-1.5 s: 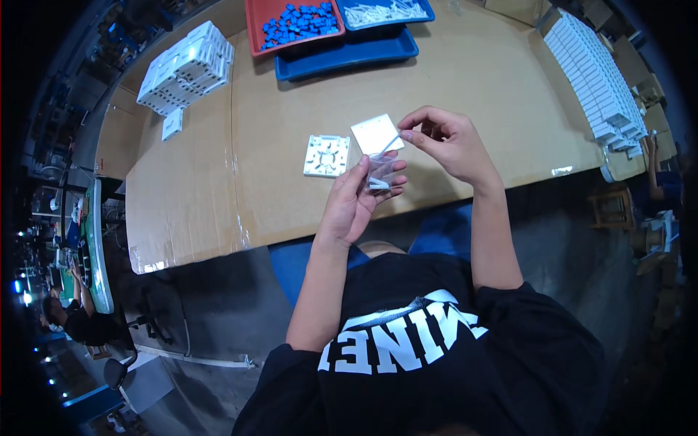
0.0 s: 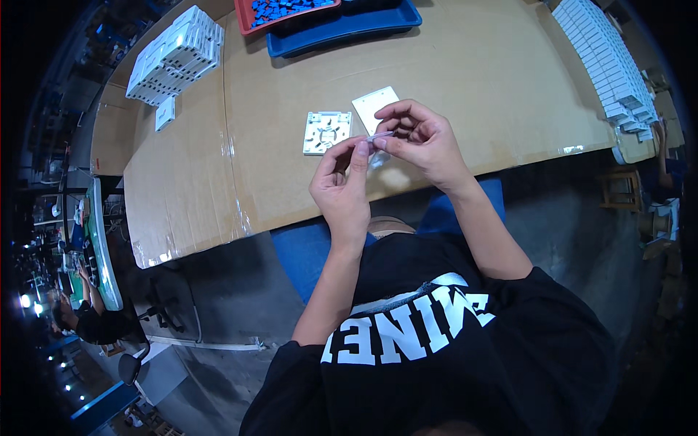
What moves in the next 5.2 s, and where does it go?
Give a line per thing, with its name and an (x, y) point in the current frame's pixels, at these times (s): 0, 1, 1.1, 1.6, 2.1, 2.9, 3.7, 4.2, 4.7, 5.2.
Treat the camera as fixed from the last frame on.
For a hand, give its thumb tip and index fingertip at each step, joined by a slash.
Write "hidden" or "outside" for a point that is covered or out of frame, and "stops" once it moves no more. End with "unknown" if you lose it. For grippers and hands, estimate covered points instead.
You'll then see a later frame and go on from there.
small clear plastic bag of parts: (376, 153) (375, 152) (376, 152) (374, 156) (375, 153) (376, 162) (374, 166) (373, 153) (380, 146) (383, 144)
left hand: (363, 146)/(363, 138) (359, 146)/(357, 141) (359, 146)/(357, 142) (357, 148)/(355, 144) (362, 147)/(362, 141) (368, 152)/(370, 146) (356, 152)/(371, 148) (353, 154)/(374, 154) (362, 155)/(361, 147) (369, 154)/(369, 150)
right hand: (381, 141)/(379, 118) (389, 135)/(383, 131) (389, 135)/(383, 131) (386, 140)/(381, 137) (380, 143)/(375, 138) (384, 149)/(380, 145) (391, 147)/(381, 148) (394, 145)/(387, 141) (388, 148)/(377, 132) (382, 153)/(377, 138)

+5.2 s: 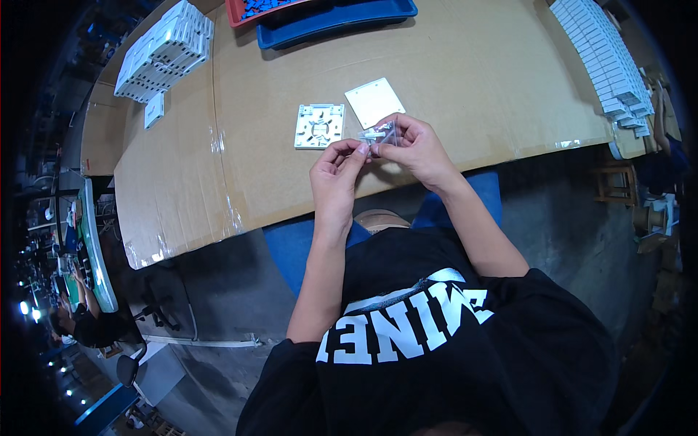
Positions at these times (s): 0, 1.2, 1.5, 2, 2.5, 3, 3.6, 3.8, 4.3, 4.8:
small clear plastic bag of parts: (377, 137) (364, 139) (360, 140) (358, 139) (358, 148) (341, 151) (320, 128) (320, 128) (326, 133) (328, 134)
left hand: (363, 148)/(363, 143) (352, 145)/(347, 137) (351, 145)/(344, 136) (346, 145)/(338, 128) (334, 142)/(345, 131) (330, 155)/(331, 145) (306, 132)/(305, 122) (307, 136)/(307, 125) (319, 151)/(318, 133) (321, 152)/(320, 134)
right hand: (376, 146)/(371, 130) (374, 144)/(370, 133) (372, 145)/(369, 139) (377, 138)/(375, 134) (380, 141)/(372, 134) (362, 151)/(357, 147) (339, 131)/(336, 124) (339, 134)/(339, 129) (342, 138)/(346, 134) (346, 139)/(351, 135)

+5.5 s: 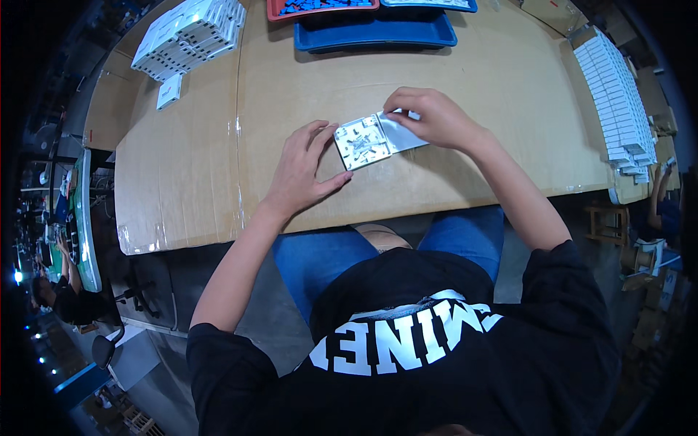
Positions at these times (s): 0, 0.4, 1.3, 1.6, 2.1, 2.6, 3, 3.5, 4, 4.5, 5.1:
small blue plastic connector: hidden hidden outside outside outside (436, 21) (399, 103) (373, 118) (346, 136) stops
right hand: (393, 119)/(391, 114) (388, 27)/(381, 24) outside outside outside (450, 39)/(444, 22) (422, 102)/(392, 91) (376, 129)/(373, 114) (352, 145)/(350, 131) (351, 147)/(348, 133) (362, 140)/(356, 125)

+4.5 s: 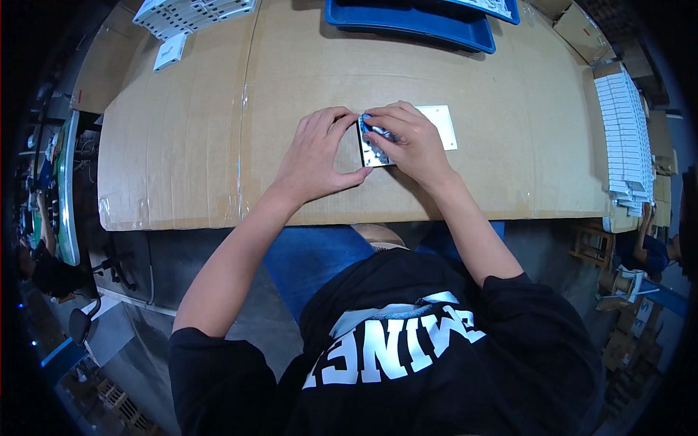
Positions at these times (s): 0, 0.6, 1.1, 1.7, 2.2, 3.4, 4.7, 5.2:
small clear plastic bag of parts: (381, 152) (381, 152) (378, 135) (351, 179) (359, 185) (402, 200) (395, 197) (396, 199)
white square plastic box base: (380, 142) (380, 142) (377, 132) (353, 174) (362, 183) (406, 202) (397, 202) (398, 203)
white square box lid with logo: (435, 128) (435, 128) (431, 131) (430, 150) (490, 123) (419, 190) (412, 188) (409, 189)
small blue plastic connector: (366, 123) (366, 124) (364, 110) (379, 181) (384, 193) (429, 212) (416, 214) (418, 215)
left hand: (363, 168)/(357, 116) (358, 166)/(357, 115) (391, 166)/(359, 118) (310, 158)/(365, 145) (333, 164)/(391, 158) (373, 170)/(421, 171) (380, 170)/(414, 179) (381, 172)/(416, 177)
right hand: (372, 136)/(371, 120) (386, 131)/(381, 114) (442, 150)/(433, 125) (432, 141)/(435, 121) (517, 115)/(466, 91) (415, 193)/(395, 169) (400, 181)/(399, 202) (400, 189)/(387, 197)

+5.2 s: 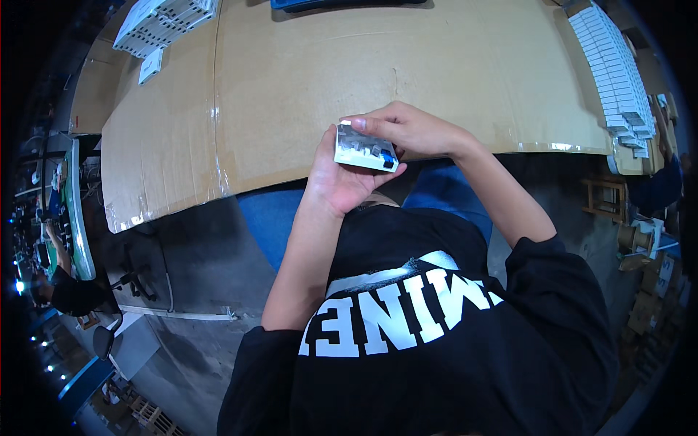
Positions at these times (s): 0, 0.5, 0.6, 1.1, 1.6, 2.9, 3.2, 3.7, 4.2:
white square plastic box base: (365, 152) (349, 168) (349, 169) (359, 170) (375, 125) (378, 124) (381, 144) stops
white square box lid with logo: (360, 125) (372, 160) (372, 161) (377, 169) (379, 151) (378, 148) (382, 158) stops
small blue plastic connector: (387, 159) hidden hidden hidden hidden (350, 127) (348, 152) stops
left hand: (340, 122)/(377, 122) (329, 128)/(370, 124) (327, 128)/(369, 123) (338, 129)/(375, 131) (378, 147)/(374, 119) (375, 146)/(365, 110) (385, 170)/(376, 131) (386, 172)/(377, 131) (373, 165)/(363, 132)
right hand: (352, 128)/(350, 145) (376, 201)/(349, 136) (374, 203)/(347, 138) (378, 210)/(354, 145) (415, 137)/(398, 98) (398, 149)/(392, 117) (399, 173)/(398, 131) (400, 170)/(399, 134) (397, 165)/(396, 129)

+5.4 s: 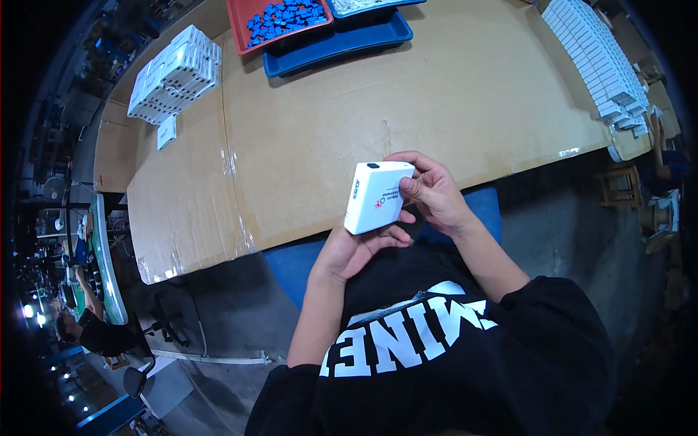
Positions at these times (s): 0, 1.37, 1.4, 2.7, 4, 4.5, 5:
white square plastic box base: (369, 193) (511, 128) (523, 128) (633, 151) (647, 117) hidden hidden
white square box lid with logo: (383, 197) (514, 132) (527, 132) (637, 150) (648, 118) hidden hidden
right hand: (398, 181)/(384, 160) (490, 143)/(514, 107) (507, 140)/(531, 110) (646, 160)/(639, 151) (645, 112)/(647, 120) (642, 111)/(640, 120) (646, 113)/(644, 115)

